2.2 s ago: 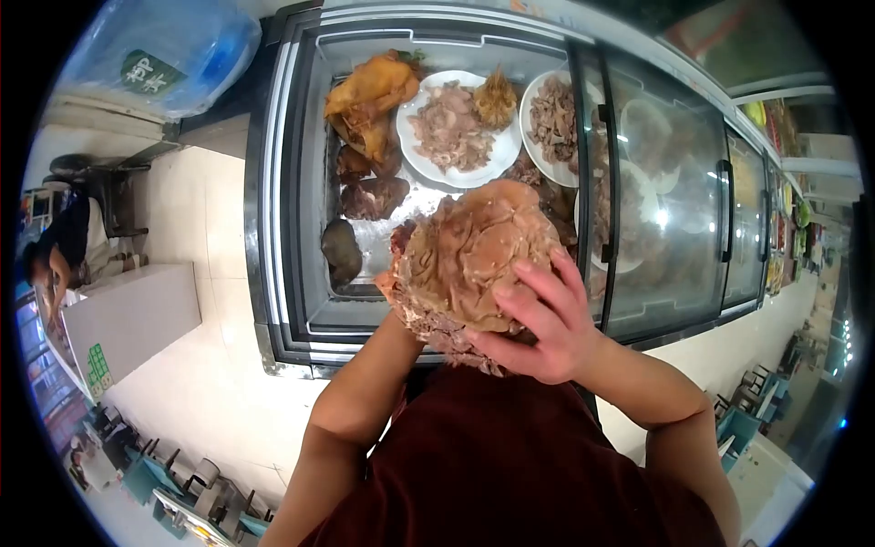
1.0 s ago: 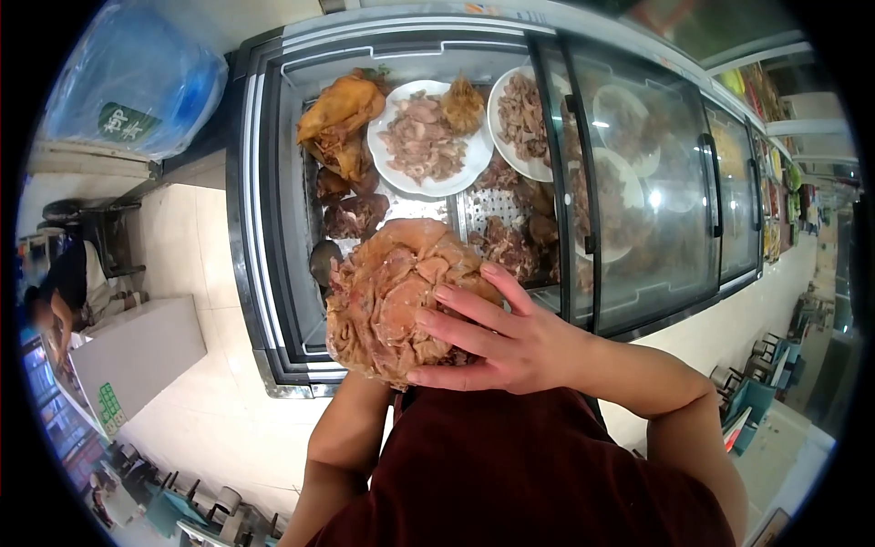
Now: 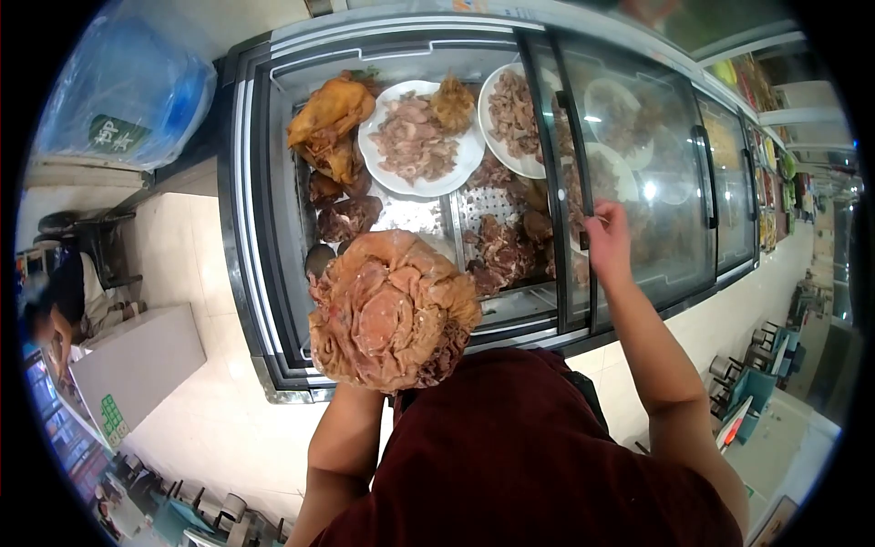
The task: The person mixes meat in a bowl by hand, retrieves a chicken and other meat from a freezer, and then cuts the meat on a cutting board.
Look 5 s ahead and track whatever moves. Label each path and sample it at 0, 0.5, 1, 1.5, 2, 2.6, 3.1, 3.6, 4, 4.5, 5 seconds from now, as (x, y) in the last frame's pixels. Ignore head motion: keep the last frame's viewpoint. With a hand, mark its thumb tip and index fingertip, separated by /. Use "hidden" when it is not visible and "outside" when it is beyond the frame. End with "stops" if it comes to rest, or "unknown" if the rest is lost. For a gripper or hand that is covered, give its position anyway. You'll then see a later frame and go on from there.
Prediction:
stack of cooked meat chunks: (392, 310) (386, 326) (379, 345) (351, 368) (343, 370) (362, 368) (452, 384) (662, 401) (706, 392) (709, 333) (668, 306)
sliding glass freezer lid: (632, 181) (629, 180) (531, 178) (413, 188) (398, 193) stops
left hand: (348, 291)/(375, 261) (343, 303)/(370, 275) (327, 326)/(360, 298) (299, 353)/(328, 320) (296, 352)/(319, 322) (325, 335)/(357, 309) (434, 320)/(484, 305) (655, 350)/(673, 345) (692, 347)/(711, 346) (684, 284)/(699, 285) (660, 272)/(670, 264)
right hand: (585, 224)/(595, 215) (587, 223)/(589, 221) (462, 229)/(452, 234) (328, 218)/(307, 246) (297, 227)/(280, 252) (387, 451)/(349, 414) (479, 462)/(491, 428) (657, 450)/(699, 417) (702, 434)/(734, 403) (715, 380)/(746, 341) (734, 241)/(739, 225)

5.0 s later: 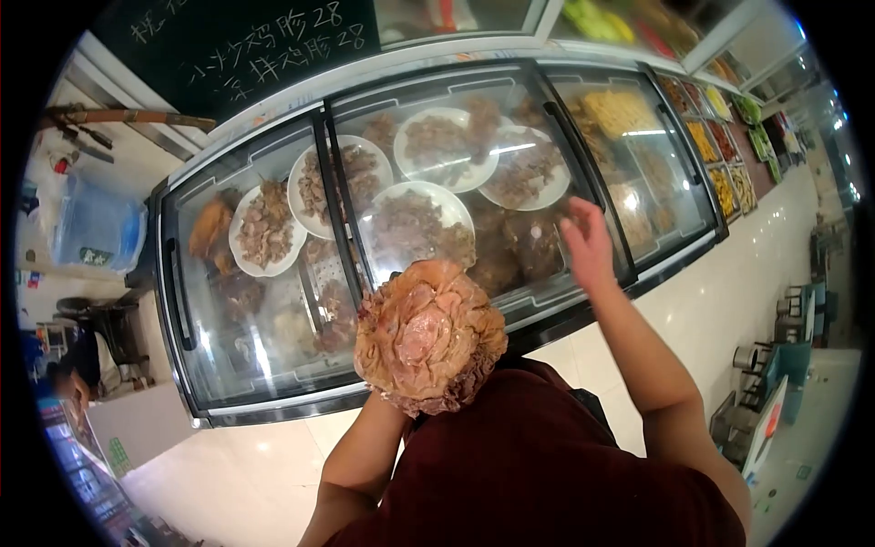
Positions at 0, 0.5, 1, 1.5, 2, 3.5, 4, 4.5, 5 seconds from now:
stack of cooked meat chunks: (429, 336) (433, 334) (426, 336) (420, 339) (430, 329) (761, 282) (802, 265) (818, 236) (822, 223)
sliding glass freezer lid: (461, 200) (467, 200) (468, 201) (462, 202) (462, 204) (760, 221) (760, 221) hidden hidden
right hand: (559, 232)/(572, 207) (588, 198)/(595, 193) (585, 195)/(585, 199) (580, 204)/(584, 203) (587, 206)/(595, 203) (762, 312)/(778, 287) (804, 278)/(814, 276) (819, 246)/(825, 244) (825, 227)/(830, 228)

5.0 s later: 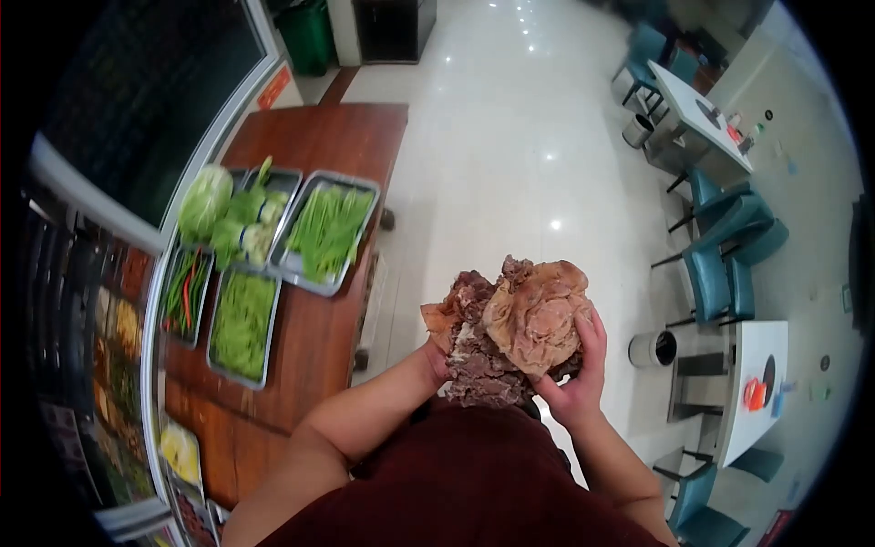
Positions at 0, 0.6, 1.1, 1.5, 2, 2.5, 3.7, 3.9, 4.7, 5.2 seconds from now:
stack of cooked meat chunks: (511, 332) (473, 63) (412, 13) (347, 18) (286, 33) (235, 29) outside outside outside outside
left hand: (484, 291)/(521, 294) (446, 36)/(470, 38) outside (329, 8)/(339, 4) (274, 27)/(284, 24) unknown
right hand: (533, 372)/(576, 314) (483, 42)/(490, 19) outside outside (290, 6)/(287, 8) (244, 13)/(242, 9) outside outside outside outside

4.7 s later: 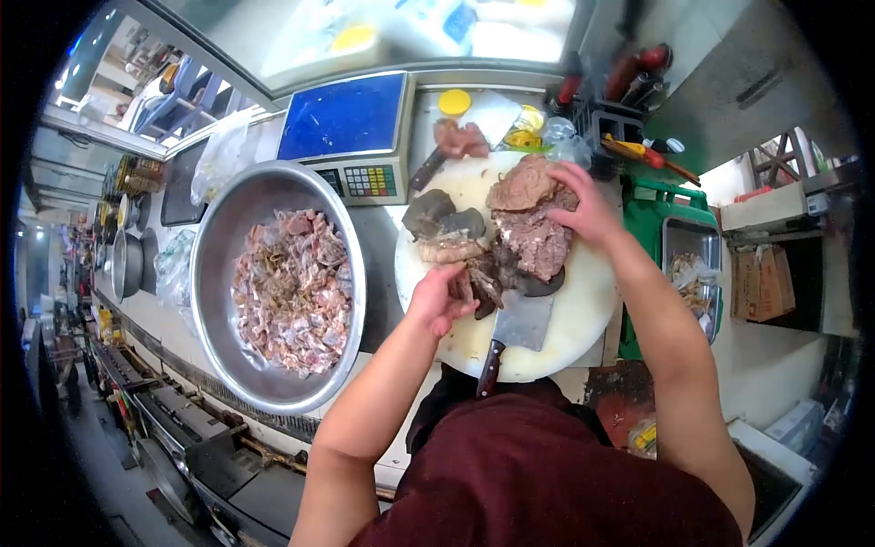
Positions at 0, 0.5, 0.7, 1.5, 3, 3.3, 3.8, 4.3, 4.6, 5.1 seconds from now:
cleaver with brown riveted handle: (517, 331) (517, 331) (517, 331) (517, 331) (583, 344) (561, 353) (530, 364) (496, 345) (502, 357) (494, 358)
small reddish meat chunk: (461, 138) (461, 138) (461, 138) (446, 160) (481, 179) stops
small brown meat piece: (462, 287) (439, 286) (448, 301) (427, 320) (480, 328) (488, 340) (493, 335) stops
left hand: (456, 263)/(459, 263) (440, 297)/(422, 266) (442, 310)/(441, 285) (427, 320)/(431, 312) (479, 332)/(480, 321) (484, 353)/(478, 330) (490, 358)/(497, 338) (488, 355)/(494, 337) (488, 356)/(491, 340) (487, 356)/(486, 344)
right hand: (554, 217)/(552, 174) (529, 210)/(539, 171) (470, 163)/(467, 131) (472, 178)/(445, 153) (614, 395)/(617, 370) (596, 383)/(593, 375) (569, 395)/(572, 383) (535, 374)/(535, 363) (539, 387)/(541, 379) (529, 385)/(532, 377)

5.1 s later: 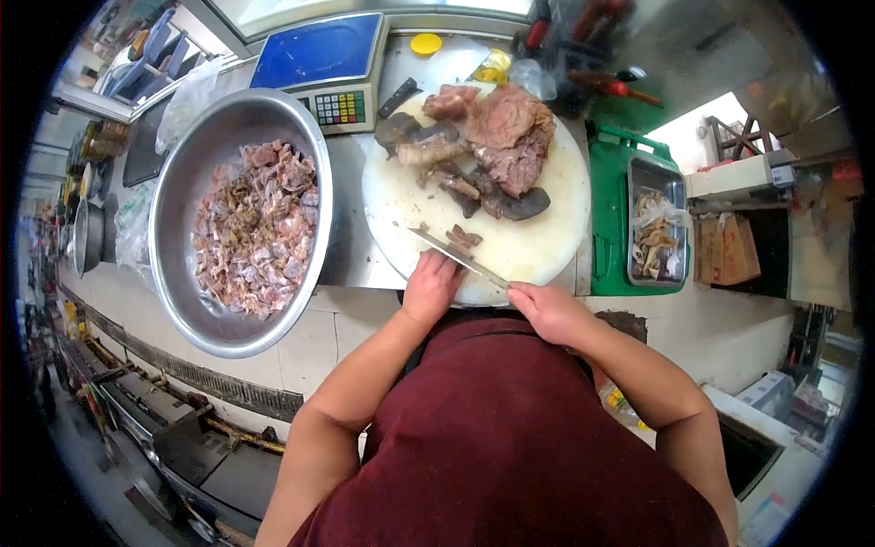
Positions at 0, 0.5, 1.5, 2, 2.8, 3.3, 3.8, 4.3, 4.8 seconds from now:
cleaver with brown riveted handle: (470, 264) (454, 259) (442, 265) (469, 244) (542, 218) (525, 195) (601, 25) outside (564, 22)
small brown meat piece: (461, 243) (458, 243) (458, 247) (457, 250) (364, 201) hidden hidden hidden hidden
left hand: (460, 273)/(459, 258) (453, 274)/(453, 263) (445, 279)/(451, 270) (444, 266)/(450, 245) (367, 214)/(357, 187) (164, 254)/(157, 244) (255, 246)/(240, 230) (259, 265)/(246, 249) (262, 266)/(250, 250)
right hand: (509, 293)/(510, 291) (493, 290)/(497, 288) (480, 291)/(484, 292) (513, 285)/(511, 272) (572, 272)/(557, 264) (561, 245)/(542, 244) (639, 65)/(643, 39) outside (587, 10)/(590, 11)

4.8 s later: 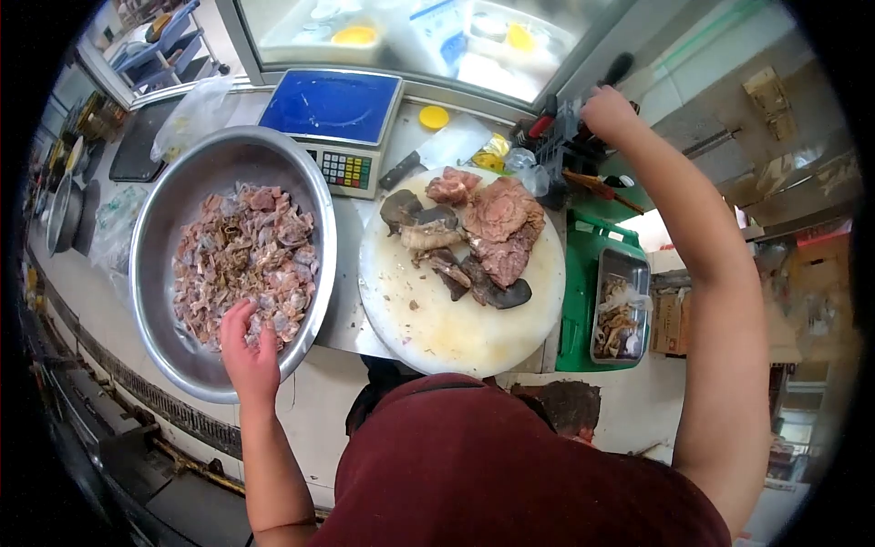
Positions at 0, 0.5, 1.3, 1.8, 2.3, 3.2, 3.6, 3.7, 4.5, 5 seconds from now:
cleaver with black handle: (443, 146) (443, 146) (451, 140) (452, 131) (495, 119) (493, 372) (483, 355) (477, 357) (444, 367) (427, 397)
left hand: (265, 327)/(253, 308) (287, 323)/(276, 301) (250, 384)/(236, 364) (216, 373)/(205, 355) (259, 342)/(250, 320) (442, 369)/(443, 357) (437, 377)/(443, 360) (428, 374)/(433, 358) (337, 426)/(330, 415) (292, 482)/(285, 477)
right hand: (596, 119)/(597, 120) (558, 196)/(558, 184) (408, 163)/(409, 158) (405, 143)/(426, 136) (516, 127)/(507, 118) (548, 413)/(516, 390) (537, 373)/(511, 369) (533, 374)/(511, 366) (471, 388)/(464, 367) (386, 414)/(363, 400)

